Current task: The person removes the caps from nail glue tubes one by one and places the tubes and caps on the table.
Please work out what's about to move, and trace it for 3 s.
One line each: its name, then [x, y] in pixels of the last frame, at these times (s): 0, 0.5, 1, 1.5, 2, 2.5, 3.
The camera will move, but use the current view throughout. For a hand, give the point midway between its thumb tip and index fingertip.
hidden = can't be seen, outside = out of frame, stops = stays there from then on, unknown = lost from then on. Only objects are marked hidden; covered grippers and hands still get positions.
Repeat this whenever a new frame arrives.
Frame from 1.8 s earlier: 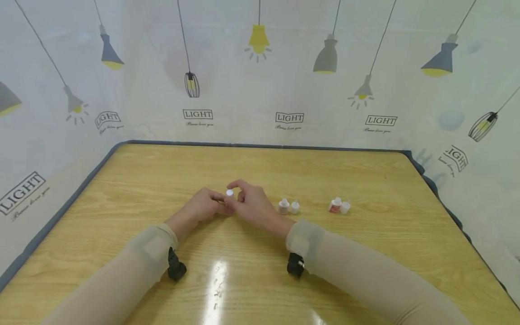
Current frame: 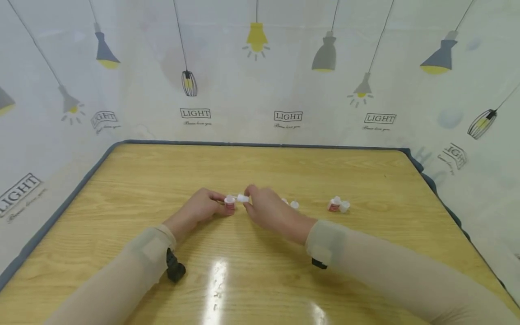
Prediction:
right hand: [246, 200] [243, 205] [243, 203] [242, 203] [243, 203] [239, 204] [242, 185]

